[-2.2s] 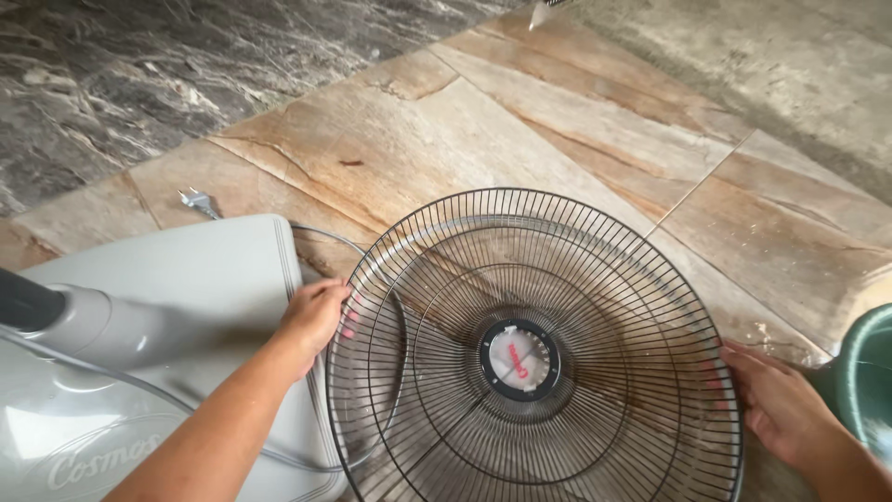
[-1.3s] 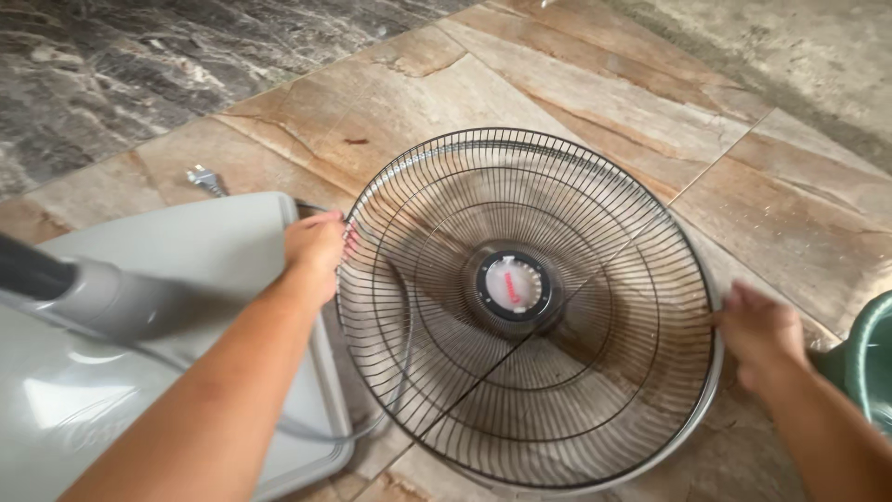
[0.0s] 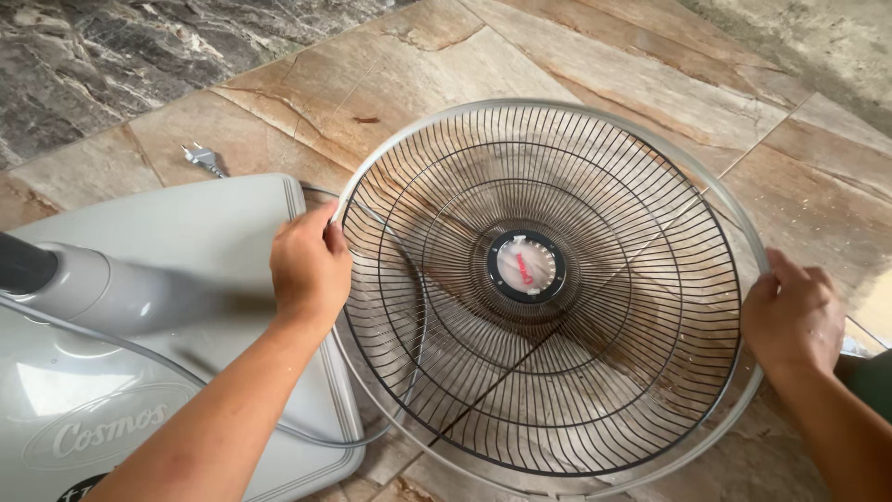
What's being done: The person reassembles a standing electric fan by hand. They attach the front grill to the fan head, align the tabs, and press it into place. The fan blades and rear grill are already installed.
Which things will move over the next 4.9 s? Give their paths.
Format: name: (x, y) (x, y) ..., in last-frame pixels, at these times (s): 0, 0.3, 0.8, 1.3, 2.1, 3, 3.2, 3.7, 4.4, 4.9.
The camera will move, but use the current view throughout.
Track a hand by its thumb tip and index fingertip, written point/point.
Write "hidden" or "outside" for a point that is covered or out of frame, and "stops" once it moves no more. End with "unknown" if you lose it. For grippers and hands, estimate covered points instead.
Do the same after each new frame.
black wire fan grill: (527, 269) (527, 269) (527, 269) (528, 278) (526, 273) (523, 277) (524, 276) (516, 296) (510, 334) (513, 330)
gray plastic rim ring: (551, 297) (551, 313) (550, 299) (544, 296) (543, 286) (542, 282) (543, 283) (532, 300) (520, 318) (522, 302)
left hand: (333, 228)/(335, 205) (336, 230)/(337, 206) (335, 228)/(335, 206) (336, 221)/(334, 207) (349, 207)/(350, 215) (360, 219)/(349, 175) (360, 222)/(350, 188) (372, 233)/(346, 214) (400, 176)/(380, 192) (409, 175)/(391, 195)
right hand: (772, 273)/(774, 251) (772, 290)/(772, 268) (769, 289)/(772, 263) (757, 282)/(763, 259) (740, 264)/(744, 252) (711, 269)/(732, 243) (702, 275)/(739, 248) (699, 297)/(728, 272) (702, 343)/(732, 313) (710, 335)/(728, 329)

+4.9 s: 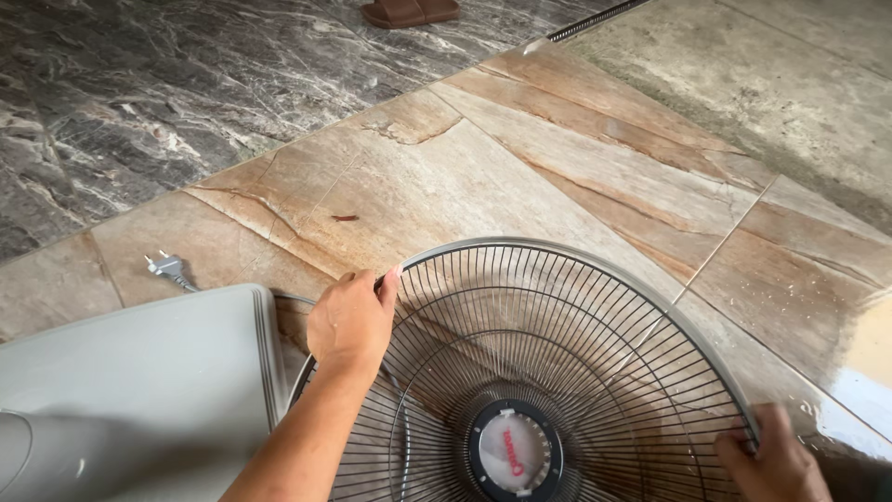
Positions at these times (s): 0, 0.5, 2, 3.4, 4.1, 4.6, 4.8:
black wire fan grill: (513, 448) (519, 450) (529, 457) (540, 430) (555, 401) stops
gray plastic rim ring: (527, 443) (536, 446) (542, 459) (563, 443) (581, 422) (583, 430) (588, 429)
left hand: (394, 275)/(374, 295) (393, 276)/(378, 299) (385, 294)/(379, 314) (340, 382)/(322, 406) (361, 405)/(346, 427) (361, 420)/(349, 429) (369, 410)/(352, 419)
right hand: (723, 434)/(741, 425) (751, 403)/(763, 393) (735, 410)/(750, 430) (761, 425)/(789, 436) (780, 441)/(800, 454) (775, 446)/(801, 461) (779, 453)/(803, 461)

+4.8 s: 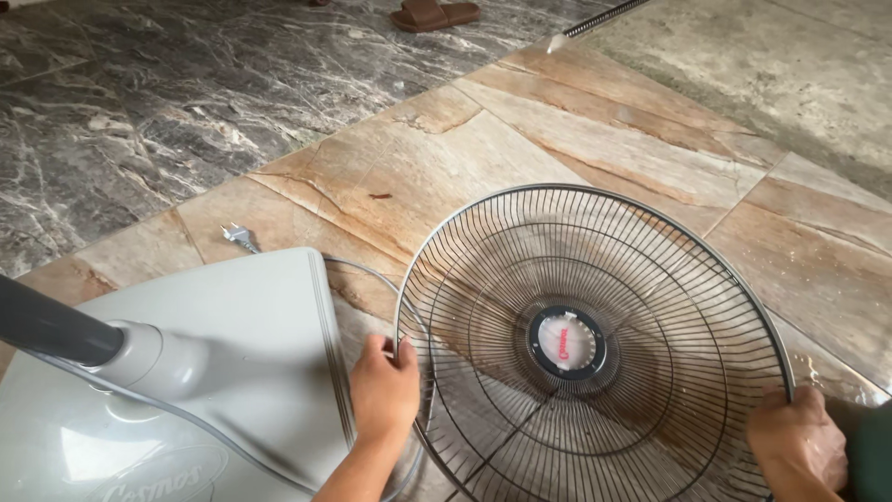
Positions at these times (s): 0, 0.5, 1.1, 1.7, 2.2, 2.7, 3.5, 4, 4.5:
black wire fan grill: (569, 343) (561, 332) (565, 312) (560, 307) (566, 307) (567, 300) (574, 290) (580, 281) (579, 284)
gray plastic rim ring: (592, 361) (585, 352) (582, 328) (572, 321) (579, 322) (580, 314) (589, 299) (594, 289) (593, 291)
left hand: (408, 339)/(394, 349) (406, 344)/(393, 345) (445, 367)/(436, 389) (431, 361)/(420, 373) (440, 362)/(431, 374) (441, 350)/(432, 364) (463, 345)/(457, 358) (482, 350)/(474, 361) (493, 360)/(487, 372)
right hand: (767, 386)/(791, 395) (760, 393)/(784, 402) (748, 393)/(757, 406) (727, 411)/(722, 413) (735, 404)/(767, 418) (707, 415)/(721, 426) (688, 406)/(702, 419) (667, 394)/(684, 422) (664, 411)/(705, 450)

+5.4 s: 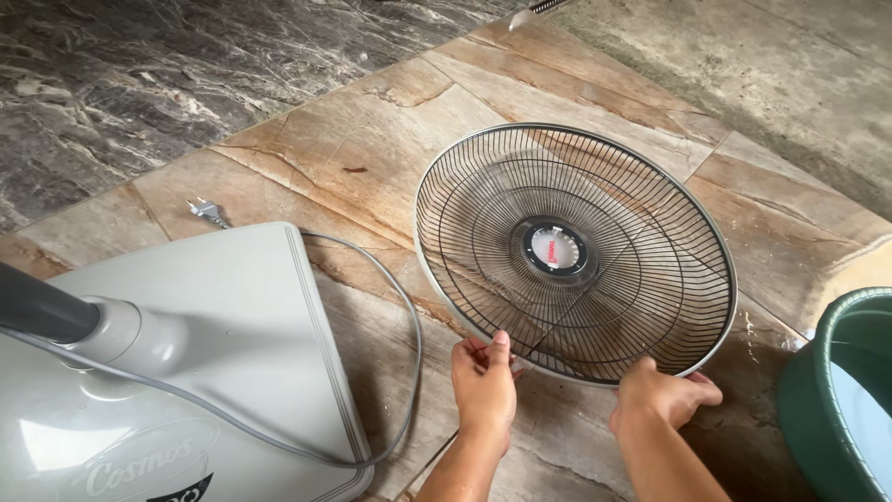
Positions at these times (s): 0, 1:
left hand: (500, 335)/(494, 345) (468, 321)/(477, 323)
right hand: (643, 364)/(693, 377) (504, 347)/(505, 346)

